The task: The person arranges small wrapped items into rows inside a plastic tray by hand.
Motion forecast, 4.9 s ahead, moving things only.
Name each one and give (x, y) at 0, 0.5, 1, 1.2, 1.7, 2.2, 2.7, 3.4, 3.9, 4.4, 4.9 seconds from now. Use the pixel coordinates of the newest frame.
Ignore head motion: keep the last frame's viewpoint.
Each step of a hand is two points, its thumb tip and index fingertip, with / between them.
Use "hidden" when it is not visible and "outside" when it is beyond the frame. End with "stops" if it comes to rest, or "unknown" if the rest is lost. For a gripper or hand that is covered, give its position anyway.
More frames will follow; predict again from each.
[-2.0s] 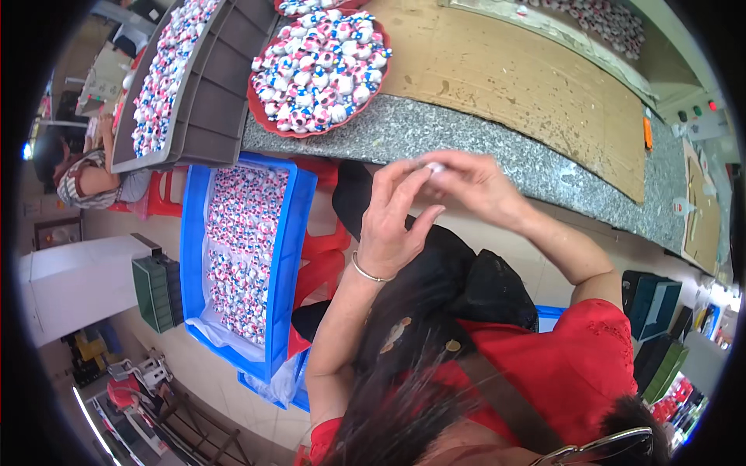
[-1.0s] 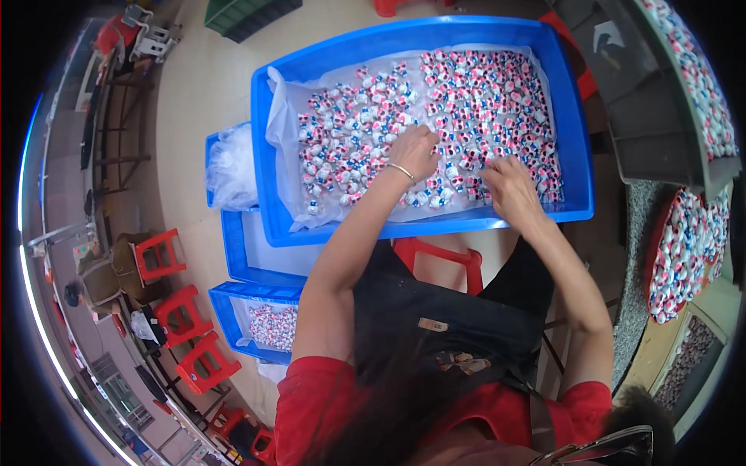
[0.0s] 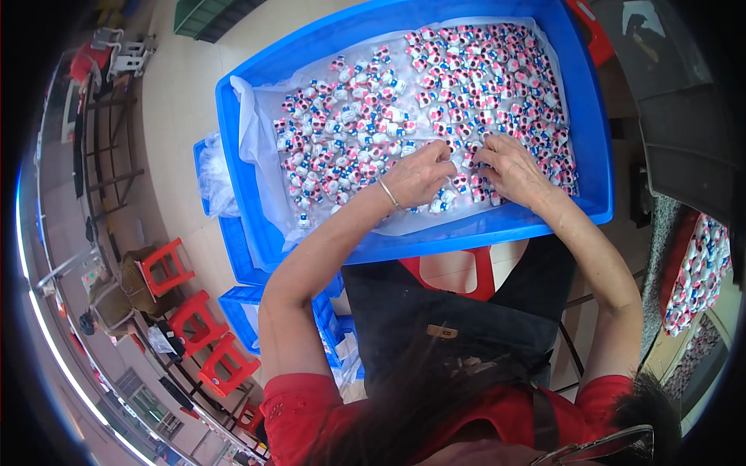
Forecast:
small white, pink and blue figurine: (443, 202) (443, 202) (443, 202) (443, 202) (440, 201) (473, 192) hidden hidden hidden hidden hidden
small white, pink and blue figurine: hidden hidden hidden hidden hidden hidden (449, 196) (466, 194) stops
left hand: (444, 180)/(452, 174) (452, 183)/(456, 179) (454, 188)/(455, 175) (445, 193)/(442, 179) (434, 210)/(446, 200) (460, 208)/(461, 205) (439, 204)/(451, 196) (457, 199)/(468, 186) (453, 202)/(459, 193) (441, 199)/(462, 195) (435, 185)/(455, 172)
right hand: (486, 172)/(478, 161) (481, 172)/(473, 164) (479, 171)/(468, 160) (481, 170)/(469, 159) (479, 167)/(466, 156) (477, 168)/(465, 156) (479, 169)/(464, 156) (478, 171)/(463, 155) (477, 170)/(461, 155) (479, 168)/(465, 155) (483, 168)/(468, 158)

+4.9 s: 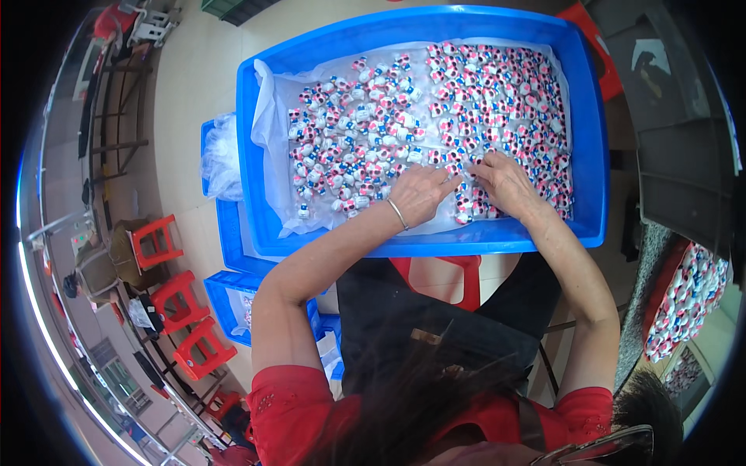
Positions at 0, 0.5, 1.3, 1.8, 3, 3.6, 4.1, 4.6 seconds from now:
small white, pink and blue figurine: hidden hidden hidden hidden (429, 104) (443, 98) (446, 105) hidden
left hand: (437, 193)/(458, 183) (437, 174)/(455, 157) (422, 127)/(439, 109) (420, 97)/(435, 79) (428, 111)/(430, 97) (432, 124)/(441, 113) (429, 118)/(439, 110) (439, 110)/(433, 98)
right hand: (485, 183)/(472, 171) (487, 184)/(474, 170) (486, 185)/(474, 173) (485, 184)/(472, 172) (453, 97)/(448, 91) (453, 97)/(448, 89) (460, 113)/(456, 107) (464, 113)/(458, 107)

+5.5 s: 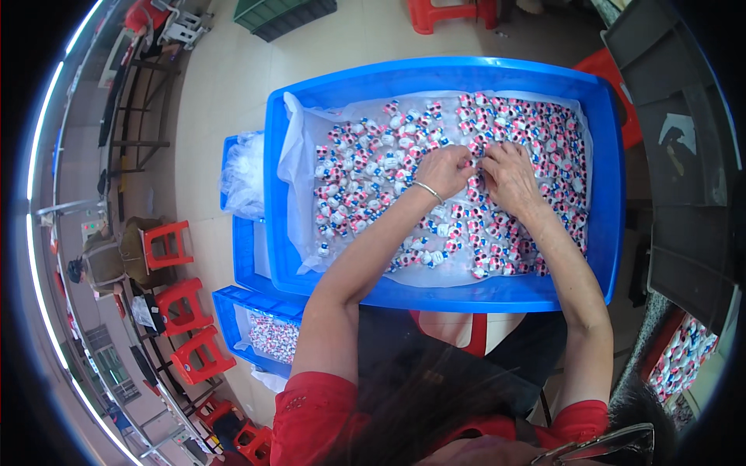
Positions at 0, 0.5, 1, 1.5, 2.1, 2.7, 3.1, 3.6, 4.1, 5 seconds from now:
small white, pink and blue figurine: (434, 110) (434, 110) (434, 110) (434, 110) (445, 107) (438, 111) (448, 101) hidden hidden hidden
left hand: (473, 171)/(465, 162) (440, 149)/(450, 141) (456, 138)/(463, 120) (462, 142)/(469, 138) (442, 112)/(441, 101) (432, 123)/(434, 114) (439, 122)/(442, 111) (445, 145)/(441, 129) (445, 137)/(451, 124) (449, 155)/(450, 134)
right hand: (489, 174)/(483, 166) (485, 164)/(477, 151) (480, 157)/(470, 147) (482, 157)/(473, 146) (485, 142)/(472, 123) (478, 121)/(462, 98) (481, 134)/(465, 112) (472, 130)/(456, 110) (469, 142)/(455, 124) (474, 168)/(460, 152)

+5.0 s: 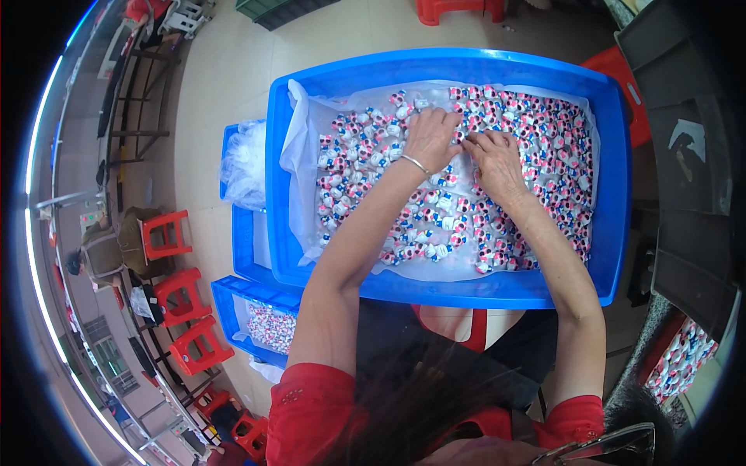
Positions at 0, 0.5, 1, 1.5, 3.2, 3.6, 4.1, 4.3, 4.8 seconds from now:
left hand: (455, 148)/(457, 126) (436, 174)/(442, 161) (452, 156)/(461, 148) (454, 178)/(460, 167) (461, 209)/(462, 195) (458, 230)/(465, 218) (461, 201)/(468, 192) (457, 230)/(461, 217) (458, 222)/(465, 210)
right hand: (480, 161)/(467, 145) (489, 171)/(473, 152) (485, 175)/(471, 153) (496, 177)/(482, 155) (494, 191)/(485, 176) (494, 200)/(486, 182) (496, 203)/(487, 187) (504, 208)/(496, 189) (482, 220)/(476, 210)

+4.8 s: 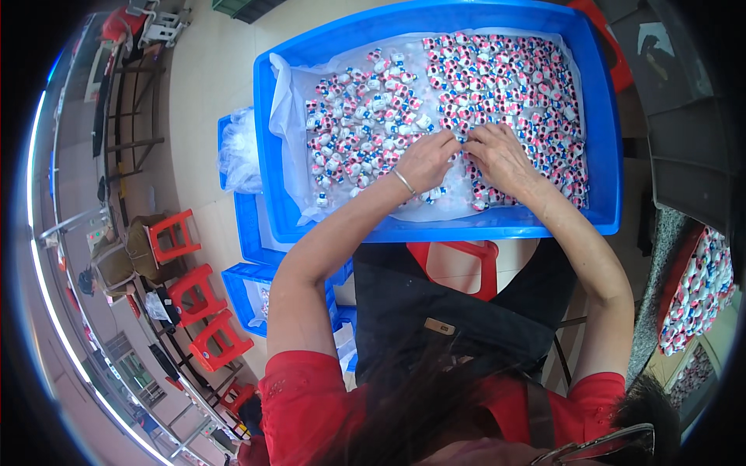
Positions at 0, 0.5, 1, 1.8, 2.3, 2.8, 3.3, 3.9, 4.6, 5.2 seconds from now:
small white, pink and blue figurine: (431, 195) (431, 195) (431, 195) (448, 186) (456, 165) hidden hidden hidden hidden hidden
small white, pink and blue figurine: hidden hidden (432, 142) (432, 142) (432, 142) (435, 129) (448, 163) hidden hidden hidden
small white, pink and blue figurine: hidden hidden hidden hidden hidden (431, 196) (431, 196) (431, 196) (446, 199) (474, 195)
left hand: (450, 166)/(455, 151) (435, 173)/(442, 166) (454, 173)/(449, 162) (444, 194)/(445, 183) (450, 176)/(447, 170) (436, 152)/(438, 142) (445, 168)/(446, 160) (434, 187)/(438, 178) (440, 209)/(455, 199) (462, 207)/(470, 203)
right hand: (473, 159)/(465, 150) (469, 147)/(469, 141) (474, 173)/(473, 168) (479, 166)/(481, 161) (468, 190)/(466, 178) (470, 185)/(464, 176) (469, 187)/(457, 178) (489, 181)/(481, 165) (486, 175)/(482, 165) (493, 177)/(484, 167)

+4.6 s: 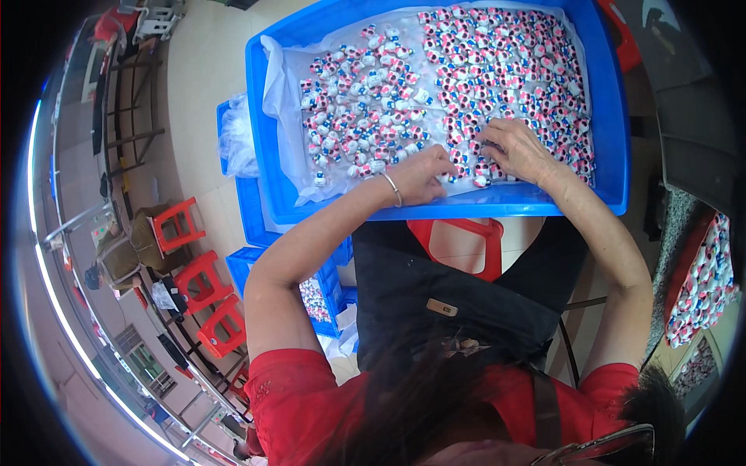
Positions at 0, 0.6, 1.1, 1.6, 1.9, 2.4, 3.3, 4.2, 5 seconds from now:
small white, pink and blue figurine: (445, 177) (474, 172) hidden hidden hidden hidden hidden hidden hidden
small white, pink and blue figurine: hidden hidden (394, 40) (415, 18) stops
left hand: (439, 187)/(454, 177) (462, 185)/(470, 181) (421, 88)/(432, 76) (412, 25)/(411, 21) (407, 46)/(408, 36) (417, 52)/(414, 39) (397, 38)/(400, 32) (417, 57)/(421, 43) (423, 67)/(422, 58)
right hand: (486, 152)/(482, 141) (493, 154)/(484, 144) (458, 85)/(450, 75) (423, 29)/(419, 21) (423, 31)/(421, 23) (425, 26)/(426, 24) (445, 43)/(440, 34) (429, 55)/(424, 48) (439, 71)/(427, 61)

